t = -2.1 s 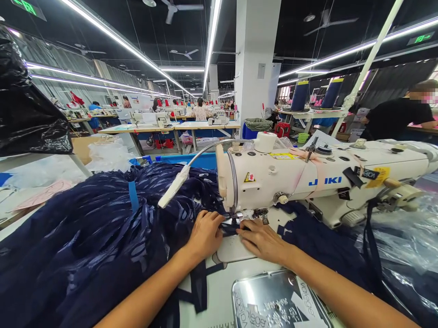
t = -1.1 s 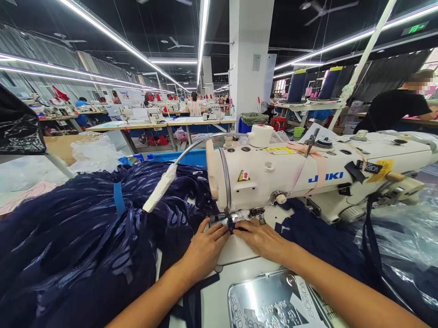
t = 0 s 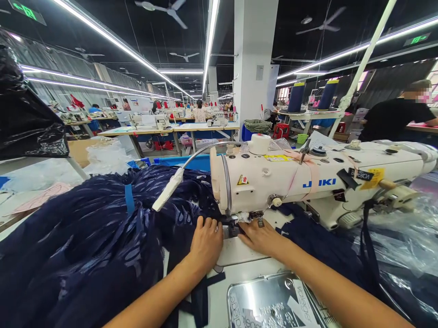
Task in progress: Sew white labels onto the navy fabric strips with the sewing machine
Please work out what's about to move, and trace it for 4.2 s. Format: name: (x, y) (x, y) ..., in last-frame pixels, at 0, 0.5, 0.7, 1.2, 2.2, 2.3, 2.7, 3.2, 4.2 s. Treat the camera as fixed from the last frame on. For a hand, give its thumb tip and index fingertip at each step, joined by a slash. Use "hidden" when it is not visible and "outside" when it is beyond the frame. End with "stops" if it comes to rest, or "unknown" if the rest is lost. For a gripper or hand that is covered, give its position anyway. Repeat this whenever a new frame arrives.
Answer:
navy fabric strip: (222, 221) (223, 227) (223, 228) (212, 226) (201, 246) (201, 242) (201, 242) hidden hidden
navy fabric strip: (216, 279) (216, 279) (216, 279) (216, 279) (216, 279) (216, 279) (216, 279) (252, 274) (234, 249)
small navy fabric offcut: hidden (240, 231) (239, 231) (236, 231) (250, 230) (249, 231) (250, 227) stops
left hand: (219, 232)/(222, 226) (222, 229)/(227, 225) (221, 228)/(227, 225) (224, 225)/(227, 222) (188, 254)/(197, 250) (195, 264)/(204, 259) (206, 271)/(211, 277) (235, 254)/(238, 260) (234, 246)/(230, 254)
right hand: (242, 236)/(242, 228) (250, 239)/(248, 243) (248, 241)/(246, 245) (246, 241)/(243, 244) (255, 234)/(255, 230) (257, 229)/(258, 225) (289, 249)/(291, 257) (272, 326)/outside unknown

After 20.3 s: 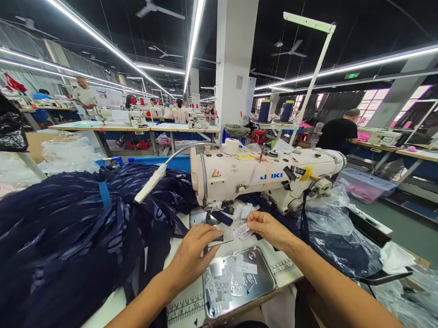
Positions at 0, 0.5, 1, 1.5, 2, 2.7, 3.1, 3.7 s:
bunch of white labels: (242, 213) (242, 213) (242, 213) (242, 213) (243, 223) (238, 212) (239, 264) (243, 274)
single white label: (241, 231) (235, 245) (234, 246) (232, 246) (211, 230) (202, 227) stops
left hand: (217, 243)/(225, 236) (232, 252)/(234, 257) (230, 246)/(235, 254) (234, 250)/(231, 244) (211, 233)/(209, 246) (203, 229)/(202, 241) stops
right hand: (246, 225)/(250, 226) (236, 245)/(240, 243) (233, 257)/(237, 254) (232, 251)/(237, 252) (247, 243)/(235, 209) (242, 211)/(238, 215) (236, 264)/(233, 263) (250, 226)/(249, 226)

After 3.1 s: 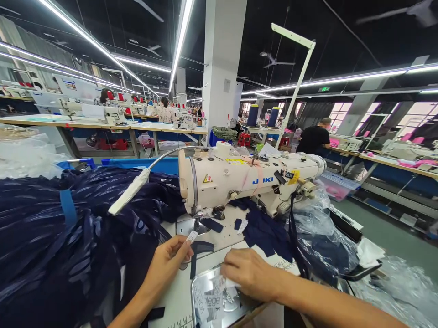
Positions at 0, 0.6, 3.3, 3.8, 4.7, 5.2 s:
navy fabric strip: (203, 246) (203, 246) (203, 246) (203, 246) (203, 251) (190, 237)
bunch of white labels: (231, 276) (235, 287) stops
single white label: (192, 237) (191, 238) (246, 243) (247, 241) (231, 226) (189, 254)
right hand: (228, 276)/(225, 275) (241, 232)/(241, 233) (255, 242)/(256, 249) (256, 241)/(256, 248) (240, 220)/(240, 226) (199, 243)/(201, 247)

